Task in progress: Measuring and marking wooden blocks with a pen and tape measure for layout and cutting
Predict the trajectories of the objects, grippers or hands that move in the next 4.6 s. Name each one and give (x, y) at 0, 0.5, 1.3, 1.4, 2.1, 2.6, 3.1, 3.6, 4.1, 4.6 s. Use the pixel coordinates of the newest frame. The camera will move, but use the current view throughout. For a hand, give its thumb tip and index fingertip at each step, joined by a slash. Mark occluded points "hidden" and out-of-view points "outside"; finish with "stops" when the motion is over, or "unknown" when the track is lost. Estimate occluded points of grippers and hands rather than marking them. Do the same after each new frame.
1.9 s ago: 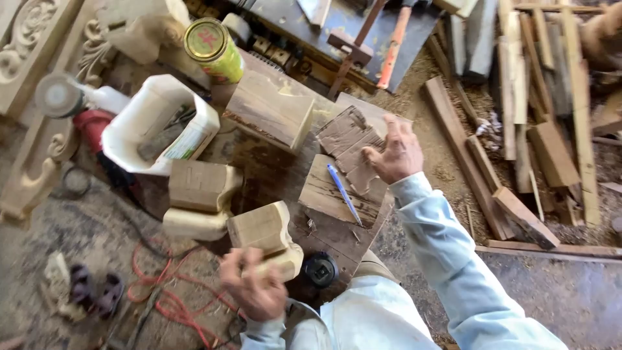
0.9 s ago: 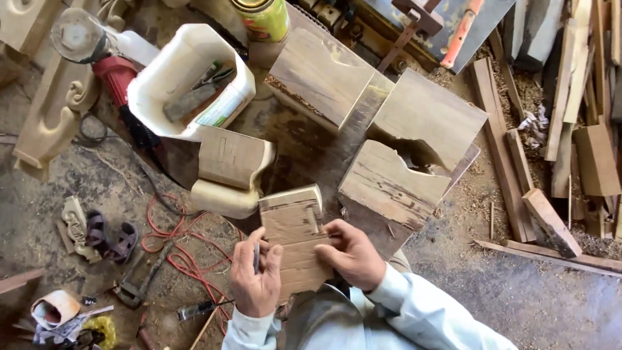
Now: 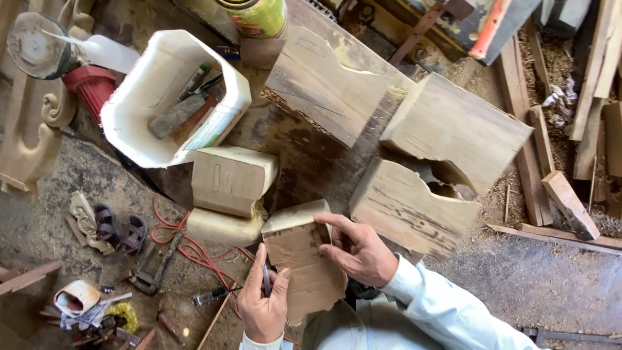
right hand: (323, 248)/(314, 217) (321, 241)/(314, 216) (331, 261)/(335, 228) (331, 261)/(333, 234) (323, 234)/(316, 217) (324, 235)/(315, 217) (323, 234)/(318, 213) (329, 251)/(319, 217) (332, 254)/(320, 219) (323, 261)/(320, 220)

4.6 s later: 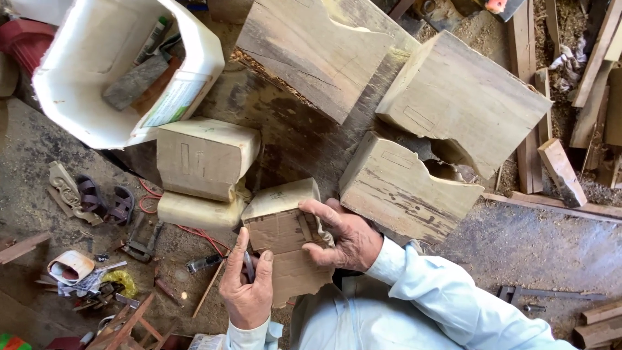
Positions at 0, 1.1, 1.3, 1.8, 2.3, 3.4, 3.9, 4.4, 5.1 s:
brown cardboard template: (290, 255) (290, 254) (290, 254) (290, 255) (292, 253) (308, 277) (323, 281) (277, 223) (276, 221)
blue ballpoint pen: (249, 266) (246, 267) (247, 267) (247, 266) outside (289, 268) (328, 274) (326, 271) (300, 281)
left hand: (269, 254)/(242, 232) (267, 254)/(243, 233) (269, 254)/(244, 232) (270, 252)/(246, 230) (269, 324)/(275, 315) (310, 243)/(307, 230) (312, 242)/(320, 229) (320, 253)/(326, 243) (320, 252)/(324, 241)
right hand: (308, 250)/(304, 206) (313, 253)/(302, 207) (309, 250)/(301, 206) (298, 247)/(306, 203) (299, 246)/(307, 206) (300, 243)/(305, 206) (296, 248)/(304, 207) (302, 245)/(303, 205) (296, 253)/(302, 204)

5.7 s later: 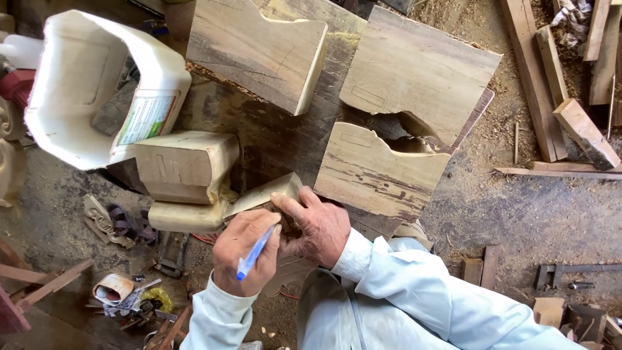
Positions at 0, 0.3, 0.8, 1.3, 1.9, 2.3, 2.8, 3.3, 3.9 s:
brown cardboard template: (290, 261) (291, 260) (294, 263) (255, 215) (271, 249) (466, 221) (565, 178) (514, 230) (557, 123)
blue ballpoint pen: (257, 250) (267, 257) (279, 256) (282, 255) (204, 303) outside outside outside (287, 295)
carved wooden foot block: (264, 197) (264, 197) (264, 197) (264, 197) (264, 197) (264, 197) (264, 197) (264, 197) (276, 232)
left hand: (277, 226)/(277, 214) (286, 238)/(289, 231) (274, 225)/(278, 214) (294, 239)/(298, 233) (230, 263)/(230, 255) (238, 323)/(240, 314) outside (453, 321)/(436, 338) (326, 258)/(287, 289)
right hand: (275, 234)/(275, 198) (277, 243)/(276, 198) (271, 242)/(274, 199) (283, 232)/(275, 197) (280, 236)/(274, 202) (513, 213)/(564, 160) (609, 179)/(616, 160) (568, 222)/(559, 232) (618, 112)/(619, 98)

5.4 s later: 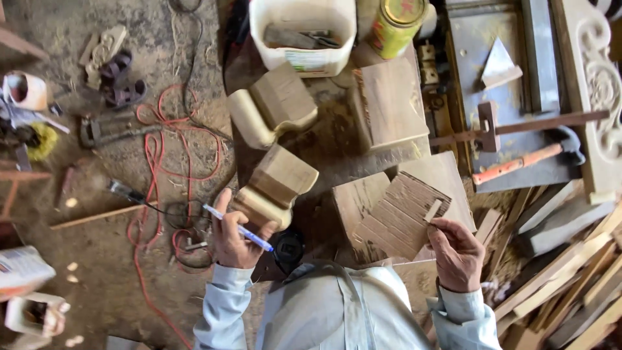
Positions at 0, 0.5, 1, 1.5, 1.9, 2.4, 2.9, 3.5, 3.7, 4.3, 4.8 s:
brown cardboard template: (402, 216) (385, 175) (341, 108) stops
blue ballpoint pen: (239, 228) (207, 241) (254, 285) (307, 276) (367, 243) (332, 194) (305, 196) (330, 203) (353, 216) (336, 266) (336, 204)
black and blue tape measure: (288, 249) (288, 249) (288, 249) (288, 249) (288, 249) (288, 249) (288, 249) (288, 249) (288, 243) (302, 304) (214, 275)
left hand: (275, 223)/(245, 223) (225, 219)/(218, 218) (278, 247)/(271, 238) (330, 272)/(324, 246) (288, 217)/(259, 188) (253, 219)/(256, 191) (258, 210)/(241, 185) (283, 244)/(271, 238) (306, 248)/(288, 232) (302, 328)/(300, 290) (221, 285)/(239, 245)
right hand: (430, 229)/(434, 222) (404, 188)/(401, 182) (328, 180)/(313, 162) (301, 283)/(310, 241) (338, 226)/(333, 224) (304, 199)/(298, 198) (282, 200)/(280, 200) (308, 198)/(299, 190) (335, 209)/(325, 200) (314, 282)/(323, 267) (316, 206)/(334, 206)

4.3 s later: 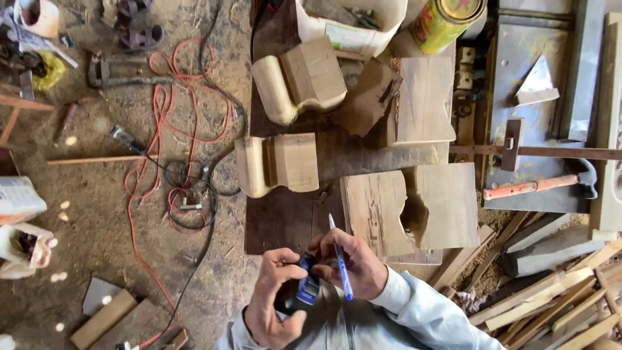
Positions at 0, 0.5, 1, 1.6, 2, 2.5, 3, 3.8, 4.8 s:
blue ballpoint pen: (340, 259) (349, 197) (333, 190) (339, 197) (355, 181) (355, 185) (355, 185) (353, 184) (333, 188)
black and blue tape measure: (299, 289) (216, 244) (205, 221) (208, 203) (221, 209) stops
left hand: (297, 312)/(302, 276) (222, 256)/(247, 219) (206, 232)/(238, 206) (207, 218)/(245, 195) (221, 217)/(261, 192) stops
right hand: (315, 270)/(327, 258) (328, 195)/(348, 199) (316, 182)/(332, 191) (324, 193)/(335, 195) (343, 174)/(331, 165) (333, 182)/(327, 177) (333, 180)/(328, 178) (330, 184)/(327, 179) (309, 182)/(303, 179)

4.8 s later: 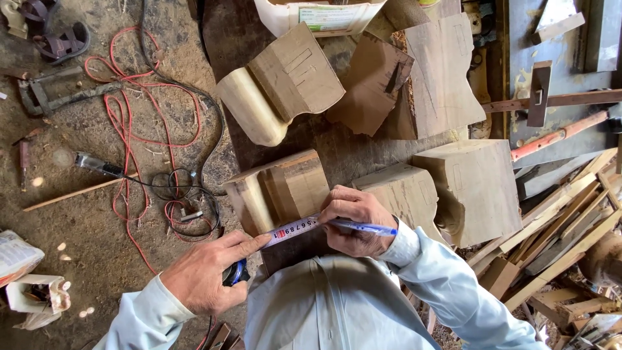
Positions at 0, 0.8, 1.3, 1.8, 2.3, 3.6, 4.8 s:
black and blue tape measure: (234, 272) (235, 272) (244, 289) (239, 273) (233, 271) stops
left hand: (239, 283)/(271, 238) (241, 282)/(270, 237) (248, 302)/(283, 258) (242, 285)/(277, 239) (236, 283)/(272, 239) stops
right hand: (329, 223)/(321, 224) (330, 225)/(320, 223) (326, 225)/(322, 225) (334, 214)/(326, 212) (329, 224)/(320, 226) stops

